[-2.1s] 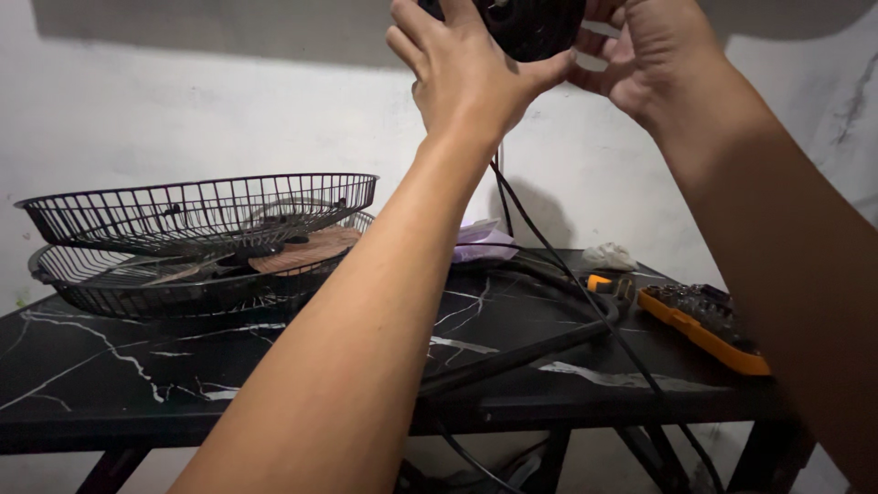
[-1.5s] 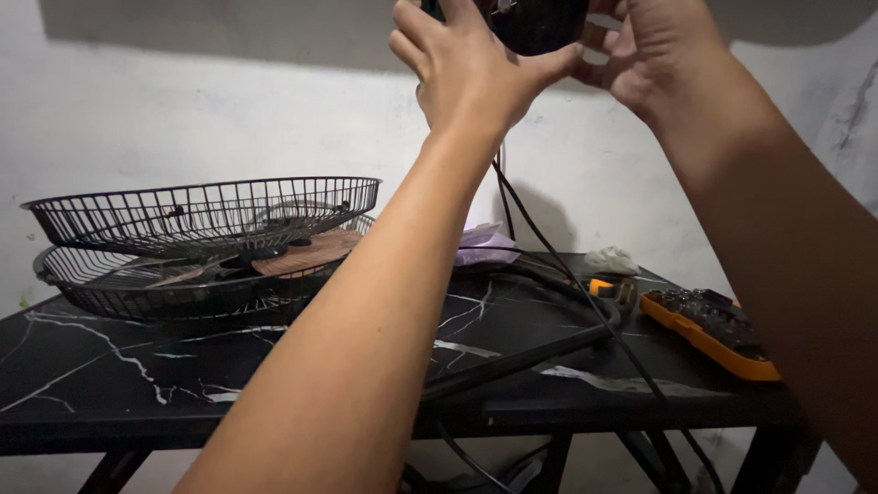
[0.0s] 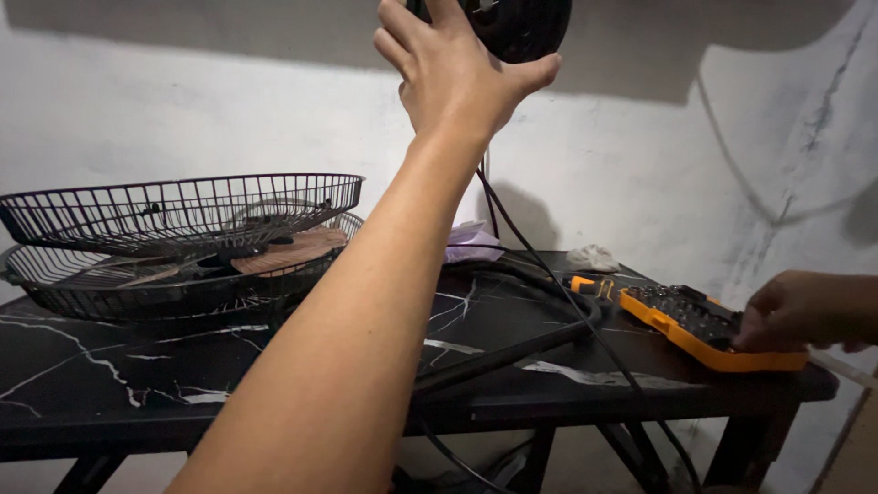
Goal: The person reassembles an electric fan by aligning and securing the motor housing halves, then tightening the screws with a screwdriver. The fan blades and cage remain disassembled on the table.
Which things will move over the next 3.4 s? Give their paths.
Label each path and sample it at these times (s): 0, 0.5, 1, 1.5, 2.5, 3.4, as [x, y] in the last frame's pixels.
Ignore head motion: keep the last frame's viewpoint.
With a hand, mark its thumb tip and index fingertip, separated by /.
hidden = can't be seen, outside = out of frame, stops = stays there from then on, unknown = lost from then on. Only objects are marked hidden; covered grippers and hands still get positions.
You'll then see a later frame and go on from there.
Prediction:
left hand: [545, 68]/outside [545, 68]/outside [548, 62]/outside [540, 57]/outside [538, 59]/outside [536, 44]/outside
right hand: [744, 345]/[765, 343] [751, 337]/[768, 336] [636, 17]/[631, 26] [532, 0]/[543, 18] [534, 29]/[559, 4] [529, 13]/outside

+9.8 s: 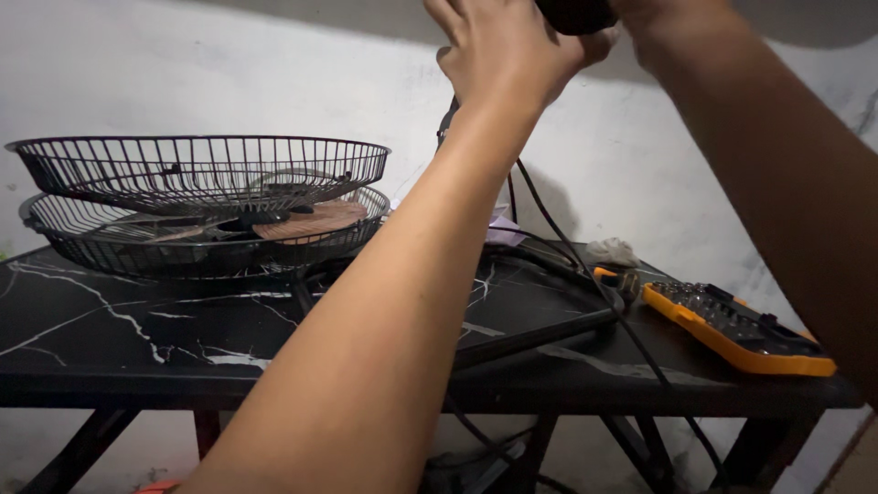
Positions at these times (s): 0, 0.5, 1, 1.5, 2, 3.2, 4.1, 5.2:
black fan motor housing on stand: [573, 11] [553, 3] [542, 30] stops
orange and black ratchet screwdriver: [615, 279] [615, 279] [615, 279] [615, 279] [616, 269] outside outside outside
left hand: [602, 48]/outside [598, 62]/outside [570, 74]/[533, 108] outside outside [779, 230]/[764, 232] [758, 231]/[749, 245] [696, 284]/[693, 279]

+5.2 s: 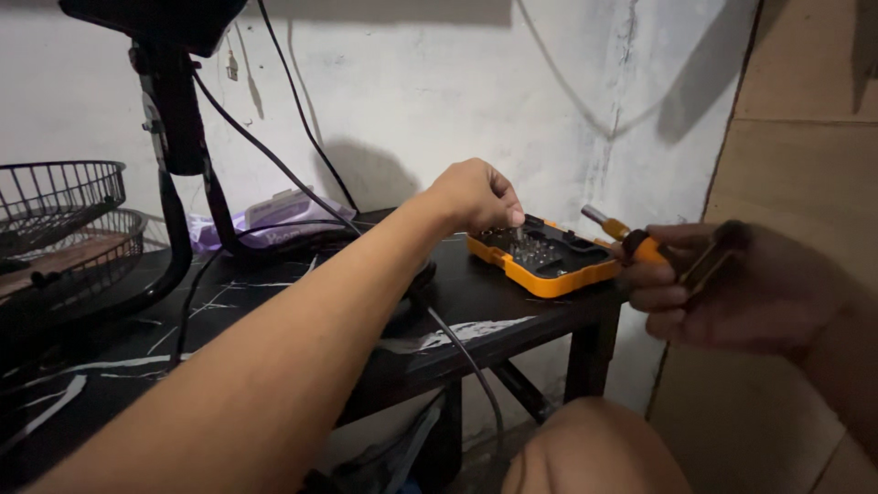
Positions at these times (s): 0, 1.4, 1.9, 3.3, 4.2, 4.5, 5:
black fan motor housing on stand: [154, 16] [154, 16] [154, 16] [154, 16] outside outside outside
orange and black ratchet screwdriver: [650, 254] [638, 262] [608, 217] outside outside outside outside
metal screwdriver bit: hidden hidden [517, 117] outside outside hidden hidden
left hand: [517, 222]/[515, 218] [518, 252]/[520, 241] [502, 113]/[504, 116] outside outside outside outside
right hand: [664, 231]/[635, 249] [647, 241]/[618, 263] [621, 187]/[607, 231] outside outside outside outside

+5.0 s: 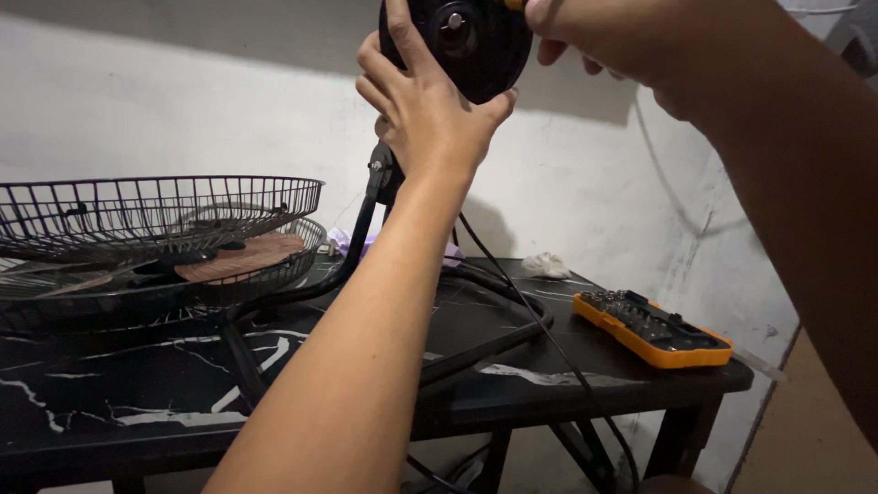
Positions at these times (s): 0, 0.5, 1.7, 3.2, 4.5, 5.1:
orange and black ratchet screwdriver: [516, 4] hidden outside outside [526, 5] outside
metal screwdriver bit: hidden hidden outside [505, 4] outside hidden
left hand: [501, 100]/outside [500, 98]/outside [499, 105]/outside outside outside outside
right hand: [528, 19]/[540, 38] [534, 9]/[556, 24] outside [543, 12]/[549, 16] [537, 8]/[537, 17] outside/[511, 2]

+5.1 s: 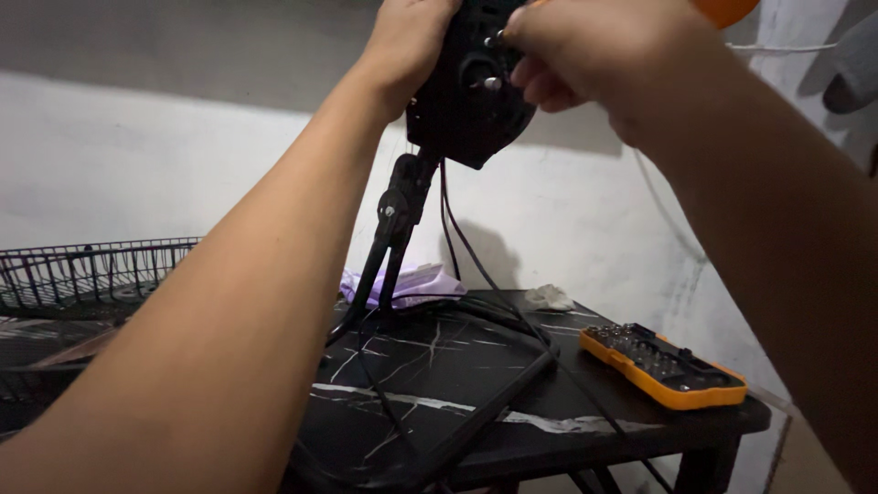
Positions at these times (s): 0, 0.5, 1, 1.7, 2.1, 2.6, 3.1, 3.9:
black fan motor housing on stand: [472, 85] [463, 76] [473, 72] [471, 74] [473, 73] [468, 27] stops
orange and black ratchet screwdriver: [510, 30] outside [544, 7] outside outside [563, 9] outside outside
left hand: outside/[468, 17] outside/[469, 5] outside/[474, 11] outside/[472, 14] outside/[470, 12] outside/[484, 22] [499, 47]/[539, 42] [539, 50]/[557, 50]
right hand: [516, 24]/[520, 46] [515, 27]/[511, 42] [529, 51]/[523, 23] [508, 43]/[528, 12] [507, 37]/outside [518, 48]/[531, 27] [522, 37]/[557, 6] [530, 45]/[567, 35]

